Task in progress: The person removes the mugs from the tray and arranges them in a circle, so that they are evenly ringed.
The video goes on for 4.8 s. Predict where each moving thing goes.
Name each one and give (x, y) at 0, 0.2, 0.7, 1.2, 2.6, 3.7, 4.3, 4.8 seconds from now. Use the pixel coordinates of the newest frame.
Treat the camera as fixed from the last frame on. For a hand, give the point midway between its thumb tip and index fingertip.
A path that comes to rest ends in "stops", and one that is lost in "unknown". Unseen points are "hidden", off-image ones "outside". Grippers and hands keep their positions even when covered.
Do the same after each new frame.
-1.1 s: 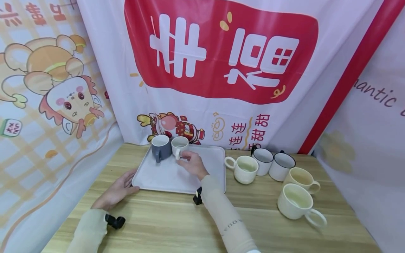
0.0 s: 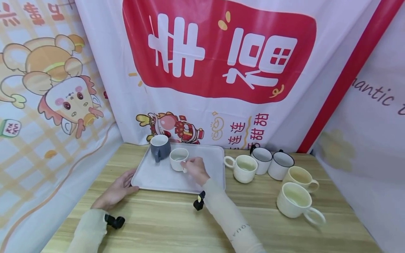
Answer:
white ribbed mug: (179, 159) (183, 164) (203, 173) (234, 190) (267, 205) stops
right hand: (182, 165) (187, 168) (208, 177) (239, 196) (270, 215) (275, 211) (246, 181) (197, 169)

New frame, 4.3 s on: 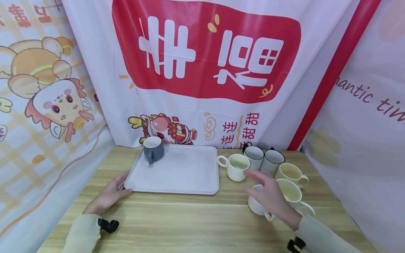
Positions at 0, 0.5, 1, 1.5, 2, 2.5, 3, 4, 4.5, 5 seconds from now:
dark gray mug: (153, 149) (153, 149) (153, 149) (153, 149) (153, 149) (151, 163) (172, 168) (227, 180) (235, 184) (238, 185)
right hand: (238, 178) (190, 169) (160, 161) (149, 160) (144, 161) (147, 167) (168, 173) (217, 190) (224, 193) (226, 194)

